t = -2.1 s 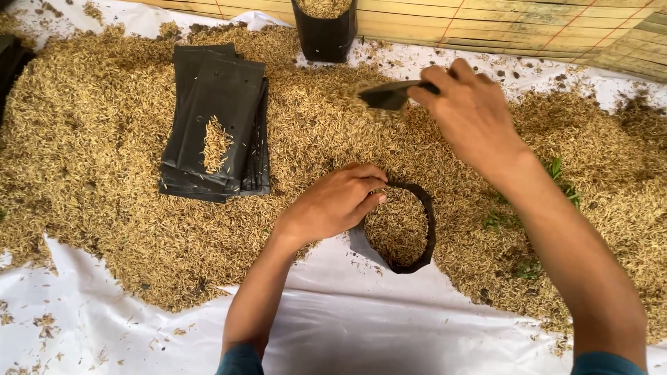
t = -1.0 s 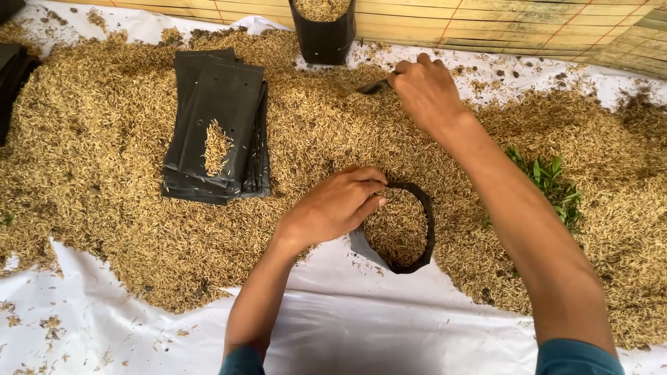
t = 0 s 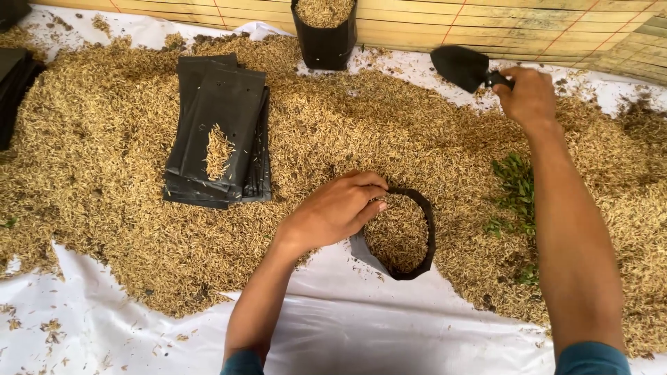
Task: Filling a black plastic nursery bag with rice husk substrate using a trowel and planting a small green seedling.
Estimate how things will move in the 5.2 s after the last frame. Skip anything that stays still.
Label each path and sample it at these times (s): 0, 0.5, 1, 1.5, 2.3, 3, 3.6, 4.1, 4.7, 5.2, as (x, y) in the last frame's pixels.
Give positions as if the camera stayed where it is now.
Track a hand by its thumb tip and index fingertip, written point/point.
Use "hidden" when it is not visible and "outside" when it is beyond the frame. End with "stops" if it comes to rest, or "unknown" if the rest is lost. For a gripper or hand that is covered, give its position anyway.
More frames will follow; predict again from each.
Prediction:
dark garden trowel: (479, 72) (449, 103) (508, 98) (450, 85) (427, 93) (473, 118) (481, 116) (462, 184) (481, 220) (549, 173)
left hand: (381, 205)/(375, 204) (377, 206)/(382, 198) (381, 207)/(376, 206) (377, 208)/(382, 200) (377, 208)/(382, 197) (384, 211)/(390, 183) (389, 282)/(350, 205) (394, 273)/(356, 199) stops
right hand: (501, 88)/(500, 72) (464, 108)/(467, 107) (545, 96)/(540, 79) (477, 106)/(471, 93) (447, 97)/(444, 94) (501, 132)/(497, 116) (503, 120)/(518, 118) (496, 183)/(501, 184) (505, 216)/(538, 208) (580, 159)/(607, 165)

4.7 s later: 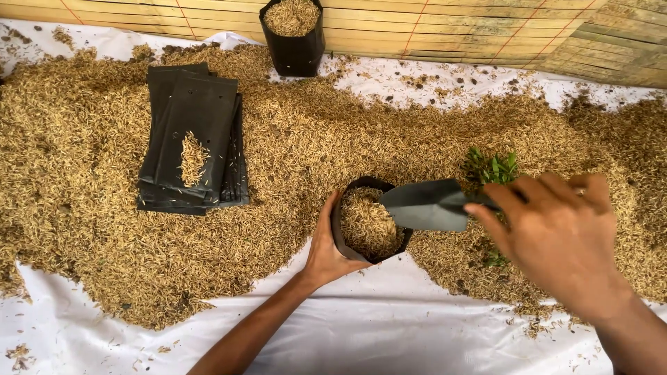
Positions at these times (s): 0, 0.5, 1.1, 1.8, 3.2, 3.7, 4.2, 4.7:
dark garden trowel: (450, 205) (506, 163) (444, 147) (449, 147) (465, 180) (488, 175) (455, 183) (449, 188)
left hand: (377, 263)/(334, 192) (378, 261)/(337, 194) (379, 262)/(343, 194) (380, 262)/(340, 195) (337, 177)/(379, 172) (350, 187)/(385, 178) stops
right hand: (470, 199)/(497, 191) (531, 149)/(553, 153) (461, 150)/(465, 144) (470, 145)/(472, 141) (437, 190)/(433, 174) (447, 177)/(443, 170) (419, 186)/(414, 174) (428, 204)/(426, 189)

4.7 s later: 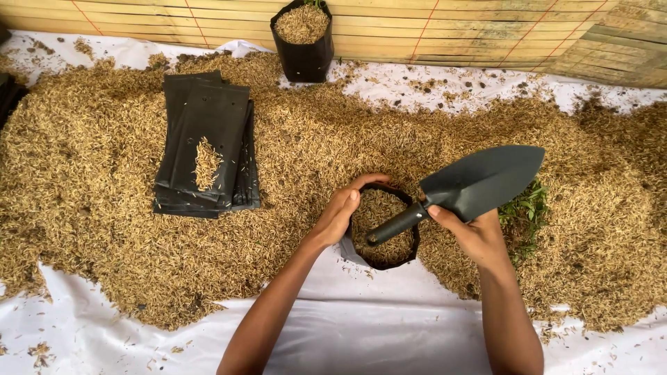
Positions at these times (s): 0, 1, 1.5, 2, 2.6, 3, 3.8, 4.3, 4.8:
dark garden trowel: (454, 192) (479, 181) (452, 195) (461, 217) (485, 212) (465, 201) (444, 183) (515, 126) (468, 144)
left hand: (354, 191)/(389, 179) (353, 184)/(389, 175) (352, 180)/(392, 174) (370, 188)/(387, 204) (376, 201)/(381, 198) (378, 202)/(380, 197) (381, 200)/(384, 196) (379, 204)/(349, 231) (380, 205)/(344, 231)
right hand: (433, 208)/(431, 193) (451, 189)/(456, 175) (431, 208)/(427, 199) (438, 232)/(427, 227) (447, 221)/(464, 239) (437, 215)/(439, 196) (457, 202)/(453, 188) (539, 137)/(533, 112) (484, 144)/(482, 139)

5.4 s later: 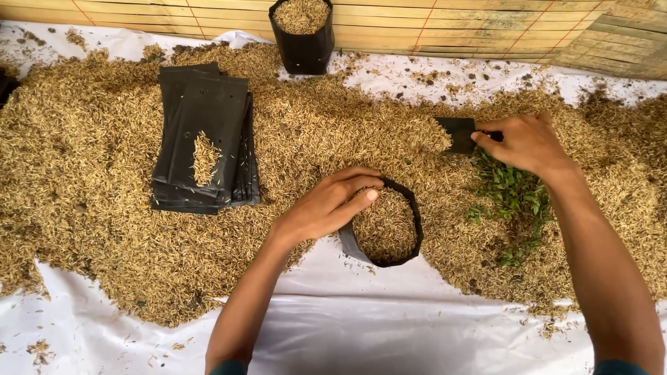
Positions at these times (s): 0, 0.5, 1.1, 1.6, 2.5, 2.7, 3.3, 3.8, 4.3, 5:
dark garden trowel: (463, 134) (461, 180) (497, 142) (441, 117) (463, 124) (463, 143) (467, 196) (469, 147) (485, 173) (488, 171)
left hand: (377, 199)/(343, 223) (368, 191)/(327, 216) (369, 190)/(350, 213) (369, 191)/(368, 198) (365, 191)/(367, 195) (366, 192)/(361, 201) (368, 194)/(371, 195) (377, 224)/(374, 229) (371, 202)/(370, 200) (350, 192)/(360, 172)
right hand: (474, 133)/(477, 128) (482, 182)/(473, 169) (514, 141)/(513, 126) (453, 122)/(456, 115) (475, 120)/(484, 115) (477, 141)/(477, 130) (469, 185)/(485, 165) (476, 164)/(467, 170) (464, 174)/(471, 155) (469, 165)/(467, 155)

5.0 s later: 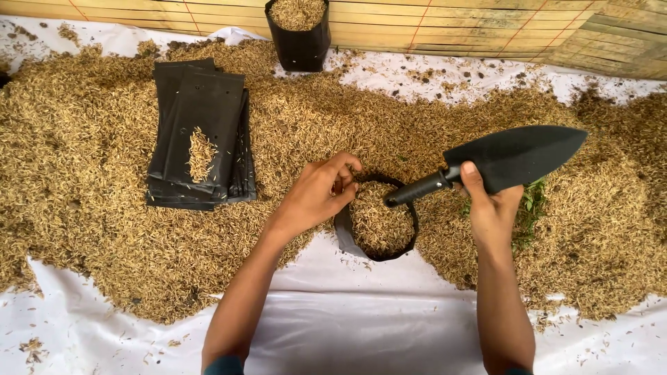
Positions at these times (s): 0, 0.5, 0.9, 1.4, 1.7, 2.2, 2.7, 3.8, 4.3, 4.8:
dark garden trowel: (485, 167) (473, 169) (460, 172) (463, 178) (446, 186) (475, 168) (476, 164) (463, 149) (448, 132) (444, 143)
left hand: (348, 188)/(359, 168) (349, 188)/(359, 169) (347, 187)/(359, 167) (347, 187)/(358, 167) (347, 187)/(359, 166) (354, 197)/(360, 172) (352, 196)/(360, 170) (369, 200)/(371, 195) (367, 202)/(372, 191) (366, 198)/(372, 188)
right hand: (466, 161)/(464, 150) (451, 153)/(442, 153) (442, 157)/(430, 166) (448, 168)/(434, 185) (430, 180)/(420, 195) (465, 158)/(457, 158) (457, 157)/(463, 141) (483, 154)/(481, 135) (463, 139)/(461, 127) (455, 144)/(454, 137)

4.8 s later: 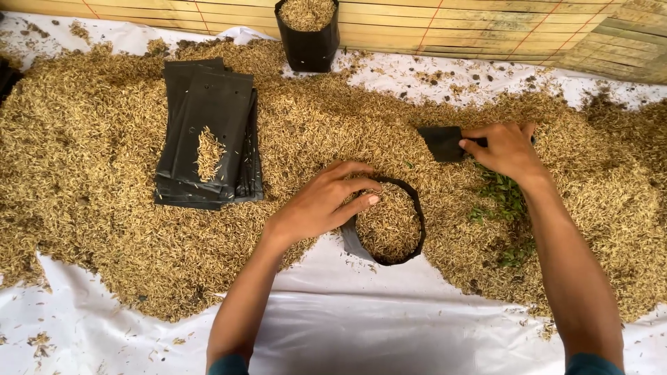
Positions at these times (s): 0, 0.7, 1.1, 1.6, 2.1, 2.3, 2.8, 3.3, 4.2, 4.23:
dark garden trowel: (450, 143) (453, 188) (495, 199) (450, 163) (487, 157) (477, 167) (452, 174) (485, 169) (462, 174) (466, 173)
left hand: (371, 198)/(377, 188) (366, 188)/(372, 177) (375, 201)/(370, 199) (379, 213)/(388, 199) (375, 216)/(380, 212) (374, 224)/(387, 186) (363, 194)/(377, 183) (360, 195)/(374, 182) stops
right hand: (462, 145)/(460, 137) (475, 186)/(460, 172) (515, 190)/(527, 183) (465, 183)/(462, 182) (467, 163)/(469, 163) (454, 176)/(458, 166) (430, 180)/(435, 162) (457, 168)/(470, 148) (434, 177)/(444, 160) (438, 175)/(450, 157)

